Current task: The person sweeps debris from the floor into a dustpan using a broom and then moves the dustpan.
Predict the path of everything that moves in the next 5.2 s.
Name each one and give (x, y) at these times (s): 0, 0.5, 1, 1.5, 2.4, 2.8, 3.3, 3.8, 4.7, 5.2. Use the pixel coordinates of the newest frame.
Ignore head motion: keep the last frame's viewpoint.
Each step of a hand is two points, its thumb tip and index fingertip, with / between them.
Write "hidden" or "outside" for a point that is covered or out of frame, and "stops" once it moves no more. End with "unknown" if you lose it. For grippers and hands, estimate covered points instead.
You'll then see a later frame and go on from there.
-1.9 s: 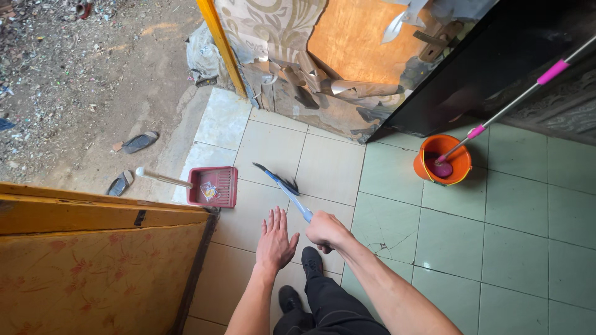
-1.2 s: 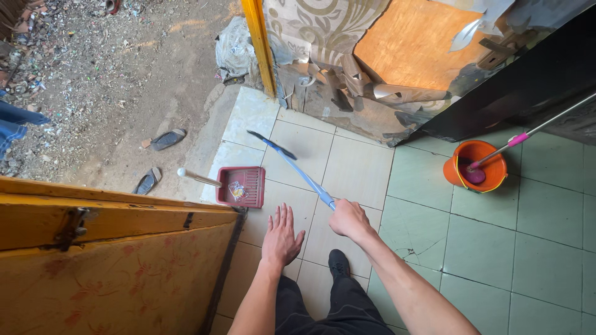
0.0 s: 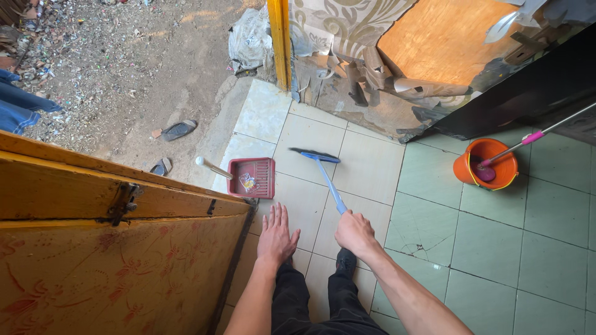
blue broom with black bristles: (325, 174) (300, 179) (292, 174) (281, 181) (309, 186) (334, 174) (345, 185) (298, 181) (291, 185) (366, 172)
left hand: (298, 230)/(282, 205) (295, 230)/(277, 206) (291, 227)/(273, 203) (288, 226)/(270, 202) (293, 225)/(276, 201) (304, 222)/(288, 196) (302, 227)/(286, 202) (290, 227)/(272, 203) (296, 225)/(279, 200) (311, 220)/(297, 194)
right hand: (345, 227)/(349, 218) (331, 227)/(327, 231) (327, 222)/(327, 224) (320, 222)/(321, 223) (336, 232)/(337, 227) (361, 227)/(359, 220) (339, 234)/(339, 236) (313, 228)/(316, 227) (315, 231)/(319, 230) (365, 226)/(371, 224)

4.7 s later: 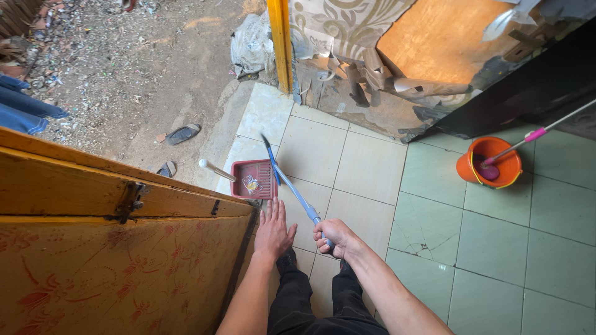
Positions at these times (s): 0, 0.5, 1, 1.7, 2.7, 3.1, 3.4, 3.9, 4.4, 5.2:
blue broom with black bristles: (290, 185) (364, 172) (376, 180) (368, 135) (308, 169) (304, 177) (284, 189) (299, 189) (298, 176) (315, 182)
left hand: (295, 224)/(279, 200) (310, 220)/(296, 195) (315, 221)/(302, 195) (315, 205)/(301, 180) (309, 222)/(295, 197) (294, 228)/(280, 204) (287, 231)/(272, 208) (288, 232)/(273, 208) (287, 229)/(271, 206) (293, 226)/(277, 203)
right hand: (314, 230)/(318, 230) (364, 225)/(370, 223) (390, 225)/(391, 224) (393, 172)/(393, 164) (363, 226)/(352, 214) (334, 235)/(329, 227) (325, 239)/(321, 238) (331, 248)/(323, 245) (338, 231)/(335, 230) (339, 235)/(341, 230)

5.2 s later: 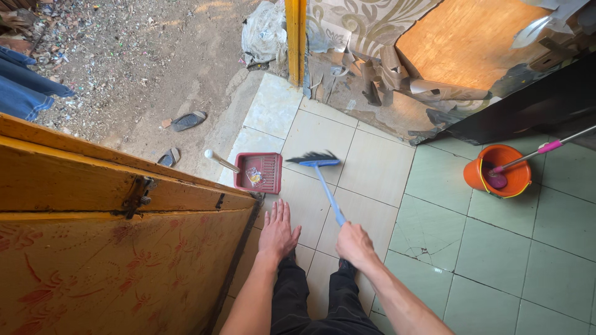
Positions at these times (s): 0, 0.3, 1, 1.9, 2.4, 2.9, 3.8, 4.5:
blue broom with black bristles: (324, 182) (314, 182) (295, 178) (326, 158) (325, 168) (320, 186) (318, 191) (317, 246)
left hand: (299, 227)/(284, 202) (301, 226)/(286, 201) (303, 225)/(288, 200) (291, 214)/(275, 189) (290, 217)/(277, 191) (288, 224)/(275, 198) (284, 231)/(271, 204) (324, 251)/(305, 227)
right hand: (345, 239)/(348, 233) (351, 240)/(349, 233) (329, 229)/(329, 233) (349, 211)/(352, 205) (362, 227)/(360, 225) (334, 249)/(334, 254) (356, 249)/(356, 255) (361, 250)/(377, 255)

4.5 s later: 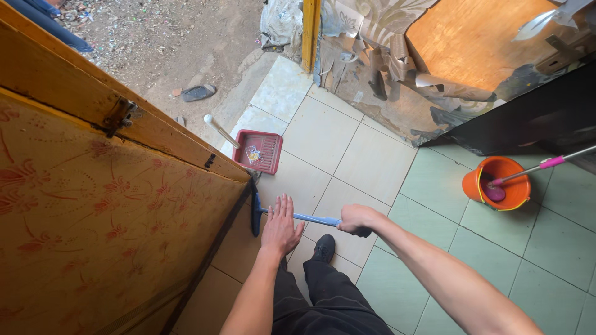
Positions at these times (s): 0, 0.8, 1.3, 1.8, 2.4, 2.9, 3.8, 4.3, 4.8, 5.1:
blue broom with black bristles: (296, 217) (321, 188) (343, 157) (319, 164) (296, 136) (344, 124) (310, 103) (305, 148) (352, 134) (391, 142)
left hand: (302, 223)/(287, 198) (305, 228)/(288, 203) (304, 218)/(288, 193) (293, 207)/(279, 182) (277, 187)/(268, 161) (283, 176)/(275, 150) (275, 175)/(265, 149) (282, 177)/(271, 151) (303, 181)/(295, 153) (314, 183)/(306, 155)
right hand: (338, 226)/(353, 233) (373, 200)/(383, 207) (385, 188)/(385, 188) (334, 220)/(334, 225) (330, 195)/(327, 194) (351, 176)/(354, 176) (330, 148)/(334, 142) (320, 205)/(324, 205) (366, 190)/(368, 191) (388, 188)/(387, 191)

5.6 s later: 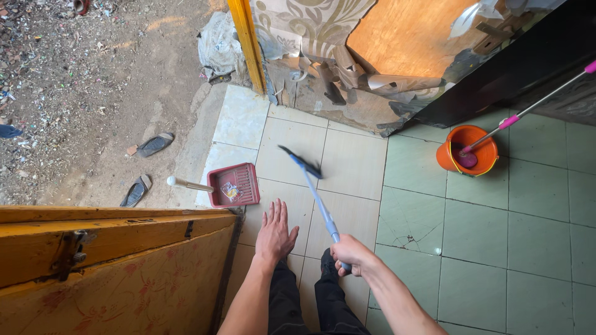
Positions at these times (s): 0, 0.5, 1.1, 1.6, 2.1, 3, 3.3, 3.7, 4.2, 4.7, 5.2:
blue broom with black bristles: (313, 189) (306, 164) (276, 203) (292, 157) (276, 195) (333, 169) (302, 182) (366, 159) (384, 168) (426, 164) (379, 189)
left hand: (297, 227)/(281, 202) (283, 229)/(265, 205) (271, 234)/(252, 211) (270, 231)/(252, 208) (271, 228)/(253, 205) (295, 222)/(280, 196) (306, 220)/(293, 192) (315, 219)/(301, 191) (338, 221)/(325, 193) (375, 218)/(361, 188) (364, 226)/(349, 198)
right hand: (335, 251)/(335, 249) (336, 230)/(335, 223) (313, 264)/(312, 259) (316, 195)/(319, 200) (305, 248)/(307, 242) (349, 218)/(350, 220) (341, 228)/(340, 230) (380, 214)/(382, 207) (412, 213)/(410, 216) (432, 217)/(432, 212) (391, 242)/(391, 242)

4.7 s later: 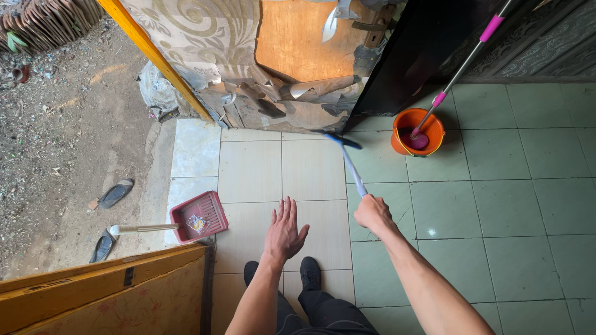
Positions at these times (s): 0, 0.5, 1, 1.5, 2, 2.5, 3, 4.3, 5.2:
blue broom with black bristles: (350, 162) (303, 198) (252, 201) (233, 222) (180, 228) (250, 203) (254, 204) (287, 199) (258, 194)
left hand: (307, 226)/(290, 200) (300, 236)/(281, 212) (268, 255)/(247, 234) (239, 266)/(216, 247) (218, 270)/(196, 250) (227, 262)/(205, 240) (259, 245)/(239, 220) (274, 232)/(252, 212) (227, 226)/(208, 207)
right hand: (365, 212)/(367, 207) (322, 247)/(325, 247) (296, 245)/(294, 249) (256, 270)/(262, 265) (231, 271)/(230, 273) (271, 247)/(275, 239) (305, 235)/(306, 241) (296, 232)/(300, 233) (263, 218)/(272, 202)

